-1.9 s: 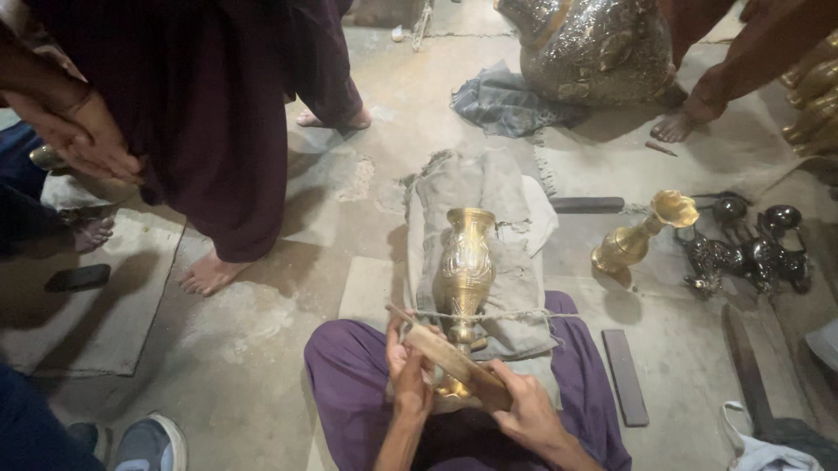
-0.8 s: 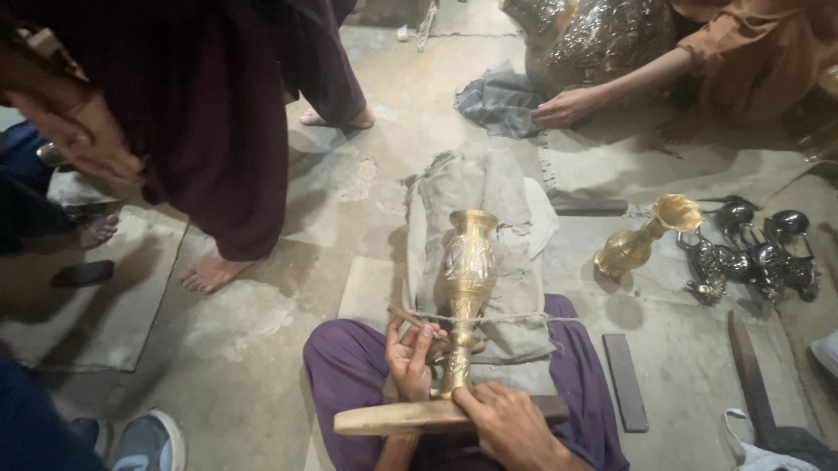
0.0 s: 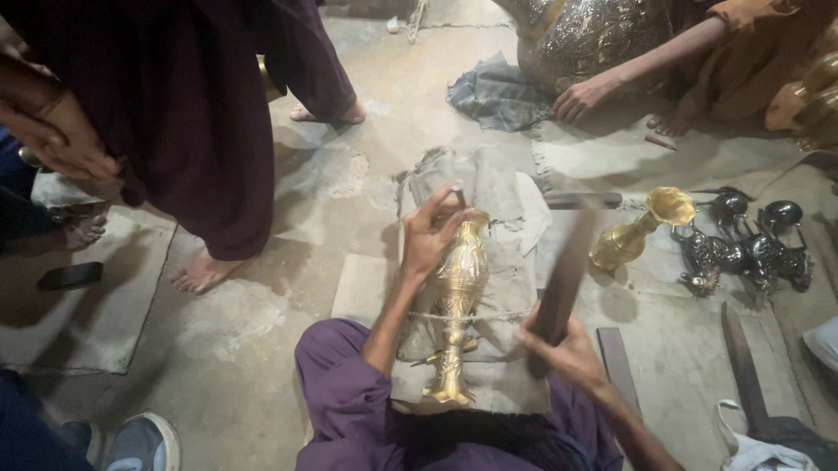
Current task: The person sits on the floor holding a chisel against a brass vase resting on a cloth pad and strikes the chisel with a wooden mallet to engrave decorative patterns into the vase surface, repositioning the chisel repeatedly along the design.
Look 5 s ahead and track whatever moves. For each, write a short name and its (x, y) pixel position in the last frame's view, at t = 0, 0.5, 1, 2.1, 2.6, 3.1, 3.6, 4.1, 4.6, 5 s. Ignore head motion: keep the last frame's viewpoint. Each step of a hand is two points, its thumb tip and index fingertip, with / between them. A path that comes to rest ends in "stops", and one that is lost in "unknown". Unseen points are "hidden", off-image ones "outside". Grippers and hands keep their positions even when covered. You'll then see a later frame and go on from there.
wooden stick mallet: (563, 283) (567, 227) (582, 216) (598, 211) (598, 206) (597, 204) (585, 191) (581, 185) (581, 176) (601, 195)
left hand: (468, 214)/(456, 182) (474, 214)/(471, 188) (473, 216)/(470, 193) (470, 211)/(466, 187) stops
right hand: (519, 336)/(527, 315) (587, 268)/(591, 218) (606, 235)/(586, 197) (603, 214)/(576, 179) (602, 211)/(572, 174) (601, 214)/(574, 170) (602, 213)/(572, 163) (603, 206)/(575, 161) (601, 196)/(574, 156) (605, 200)/(568, 164)

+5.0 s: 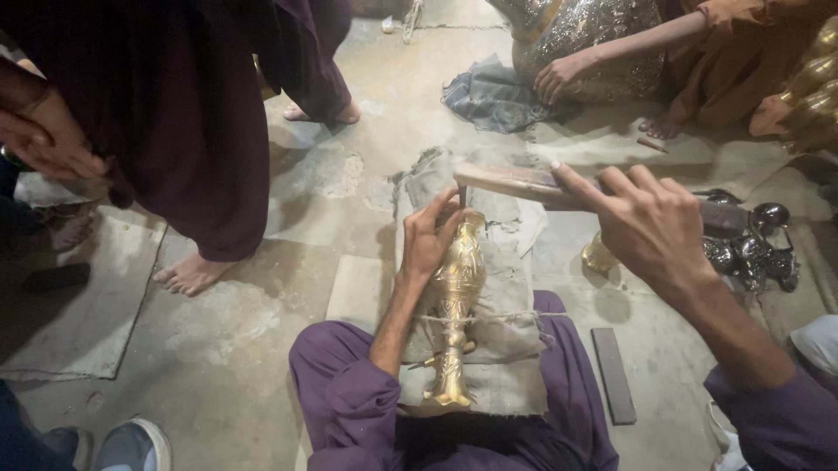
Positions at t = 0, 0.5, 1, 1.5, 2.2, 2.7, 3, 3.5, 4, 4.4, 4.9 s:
wooden stick mallet: (596, 196) (590, 187) (595, 193) (586, 191) (575, 178) (574, 177) (586, 190) (591, 204) (583, 195) (572, 173) (572, 170)
right hand: (600, 201)/(563, 165) (605, 202)/(572, 151) (605, 199)/(563, 165) (599, 208)/(568, 158) (597, 199)/(569, 157) (605, 205)/(571, 159) (600, 210)/(569, 158) (601, 215)/(570, 169) (596, 215)/(561, 178) (589, 196)/(555, 146) (592, 196)/(561, 145)

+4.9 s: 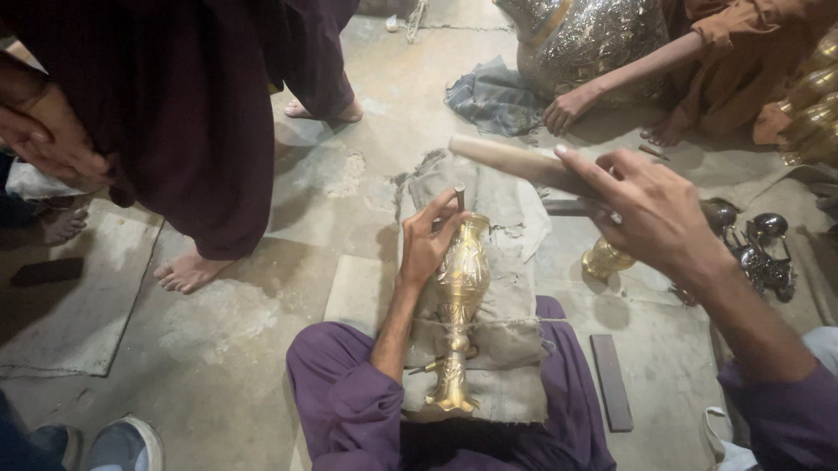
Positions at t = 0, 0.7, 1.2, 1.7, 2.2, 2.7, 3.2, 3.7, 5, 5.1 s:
wooden stick mallet: (576, 177) (571, 174) (568, 172) (568, 174) (574, 184) (589, 196) (594, 205) (585, 229) (456, 374) (479, 358)
small metal chisel: (460, 203) (458, 202) (459, 202) (460, 201) (461, 203) (462, 205) (463, 204) (457, 210) (404, 320) (399, 306)
left hand: (466, 217)/(456, 189) (466, 218)/(455, 189) (466, 218)/(456, 189) (463, 217)/(456, 186) (464, 217)/(458, 188) (465, 216)/(459, 189) (463, 218)/(460, 193) (452, 219)/(454, 208) (418, 331)/(402, 304) (411, 311)/(397, 289)
right hand: (595, 203)/(566, 151) (594, 199)/(556, 155) (590, 199)/(559, 154) (589, 202)/(560, 157) (585, 209)/(559, 161) (589, 212)/(562, 164) (589, 211)/(558, 180) (601, 249)/(575, 207) (483, 404)/(480, 372) (490, 394)/(488, 363)

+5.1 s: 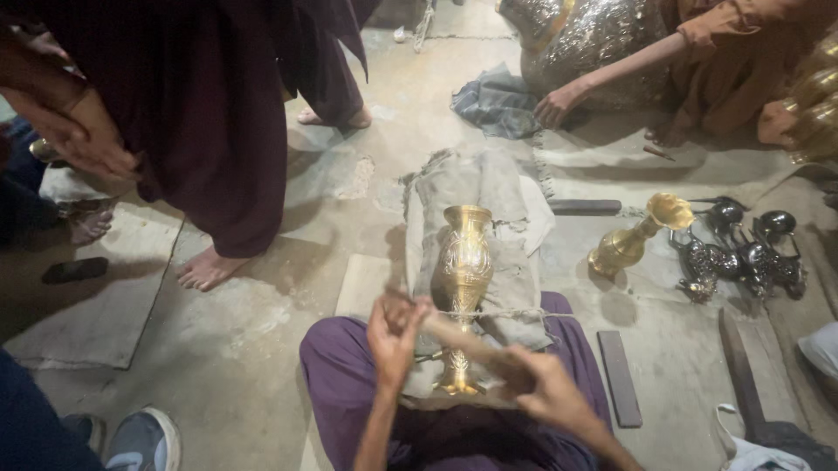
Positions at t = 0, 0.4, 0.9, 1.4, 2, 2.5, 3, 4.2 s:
wooden stick mallet: (486, 355) (580, 322) (568, 239) (583, 206) (600, 211) (603, 206) (603, 202) (583, 189)
small metal chisel: (407, 304) (443, 204) (477, 206) stops
left hand: (419, 308)/(406, 287) (458, 221)/(441, 192) (478, 214)/(475, 190) (477, 213)/(476, 189) (480, 213)/(480, 187) (478, 212)/(475, 189) stops
right hand: (497, 390)/(495, 359) (512, 355)/(528, 345) (583, 281)/(593, 232) (607, 233)/(594, 187) (610, 219)/(584, 184) (612, 212)/(582, 181) (608, 210)/(579, 176) (607, 216)/(575, 171)

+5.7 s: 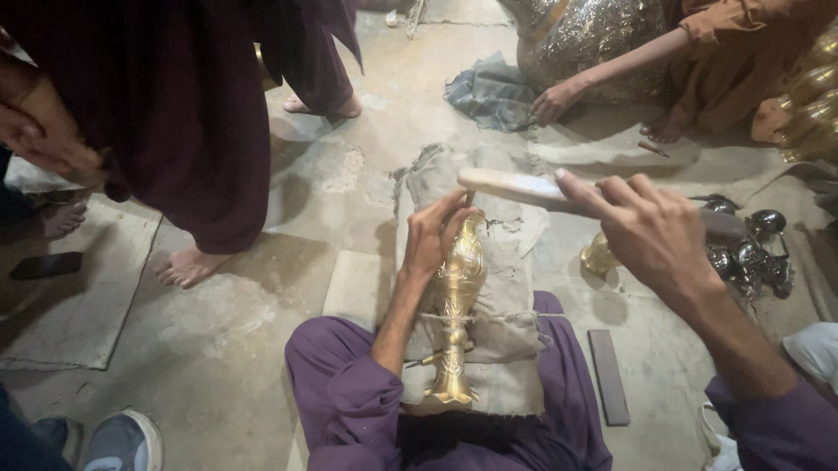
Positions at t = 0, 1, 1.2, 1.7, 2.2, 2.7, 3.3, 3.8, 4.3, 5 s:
right hand: (607, 215)/(570, 171) (605, 210)/(572, 171) (608, 214)/(580, 163) (604, 208)/(575, 165) (613, 202)/(576, 169) (612, 204)/(577, 164) (604, 212)/(581, 160) (603, 219)/(575, 173) (603, 234)/(569, 189) (594, 195)/(554, 156)

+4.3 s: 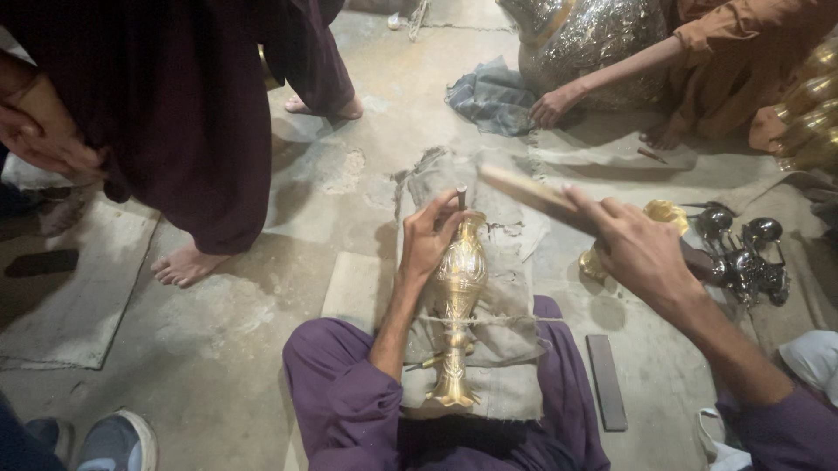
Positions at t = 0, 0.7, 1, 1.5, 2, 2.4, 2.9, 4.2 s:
wooden stick mallet: (589, 220) (594, 195) (597, 191) (590, 183) (574, 174) (590, 188) (589, 190) (535, 290)
small metal chisel: (461, 201) (460, 199) (461, 196) (460, 198) (461, 199) (462, 199) (463, 198) (389, 241)
left hand: (467, 211)/(461, 184) (466, 210)/(456, 182) (469, 208)/(460, 179) (468, 212)/(457, 182) (466, 211)/(458, 181) (467, 211)/(460, 181) (465, 213)/(462, 183) (405, 256)/(387, 233)
right hand: (602, 239)/(569, 194) (595, 200)/(555, 161) (599, 195)/(560, 162) (596, 199)/(558, 160) (592, 187)/(560, 154) (597, 194)/(561, 159) (594, 206)/(569, 161) (557, 337)/(545, 291)

